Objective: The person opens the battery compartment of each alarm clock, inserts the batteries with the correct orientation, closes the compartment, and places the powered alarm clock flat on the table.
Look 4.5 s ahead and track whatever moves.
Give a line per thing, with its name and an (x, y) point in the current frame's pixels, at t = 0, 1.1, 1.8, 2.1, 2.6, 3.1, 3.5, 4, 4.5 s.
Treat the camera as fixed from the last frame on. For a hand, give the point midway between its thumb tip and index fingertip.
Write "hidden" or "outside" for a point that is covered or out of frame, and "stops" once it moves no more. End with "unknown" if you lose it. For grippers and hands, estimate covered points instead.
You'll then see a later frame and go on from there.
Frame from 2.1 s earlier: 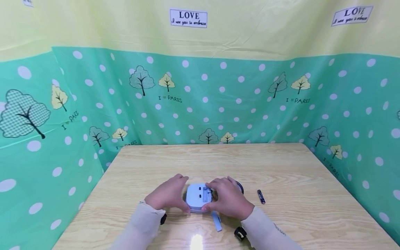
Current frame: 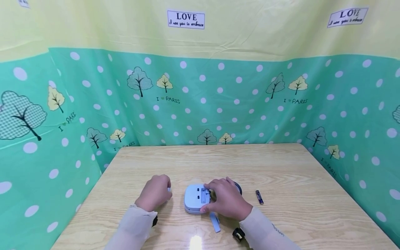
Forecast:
silver and dark battery: (169, 190) (179, 183) (184, 181) (187, 180) (191, 179) (196, 180) (198, 182) (201, 183) (203, 187)
left hand: (165, 194) (177, 187) (184, 184) (187, 183) (192, 182) (196, 183) (199, 184) (201, 185) (204, 186)

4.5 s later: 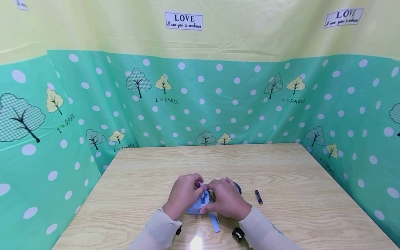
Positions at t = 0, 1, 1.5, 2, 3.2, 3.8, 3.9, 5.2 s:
silver and dark battery: (202, 187) (203, 191) (203, 192) (203, 193) stops

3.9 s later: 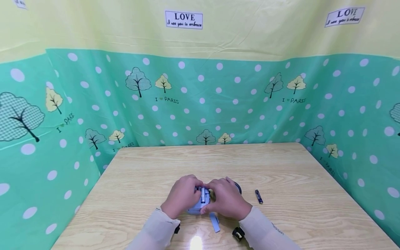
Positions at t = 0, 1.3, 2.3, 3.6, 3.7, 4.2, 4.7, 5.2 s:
light blue alarm clock: (199, 205) (199, 205) (199, 206) (199, 206) (199, 206) (198, 195) (198, 198) (198, 198)
left hand: (199, 190) (199, 191) (199, 192) (201, 197) (201, 198) (201, 195) (197, 203) (197, 203)

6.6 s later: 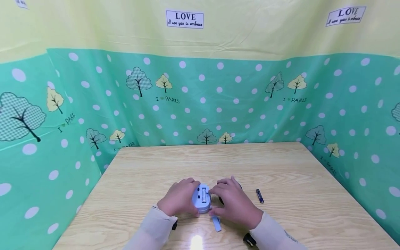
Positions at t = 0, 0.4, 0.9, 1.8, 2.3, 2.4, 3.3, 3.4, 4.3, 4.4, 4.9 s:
light blue battery cover: (216, 223) (216, 223) (216, 222) (216, 220) (215, 211) (215, 210) (211, 198) (210, 197) (205, 194) stops
right hand: (206, 205) (211, 212) (214, 224) (215, 225) (216, 215) (216, 214) (210, 202) (210, 201) (206, 198) stops

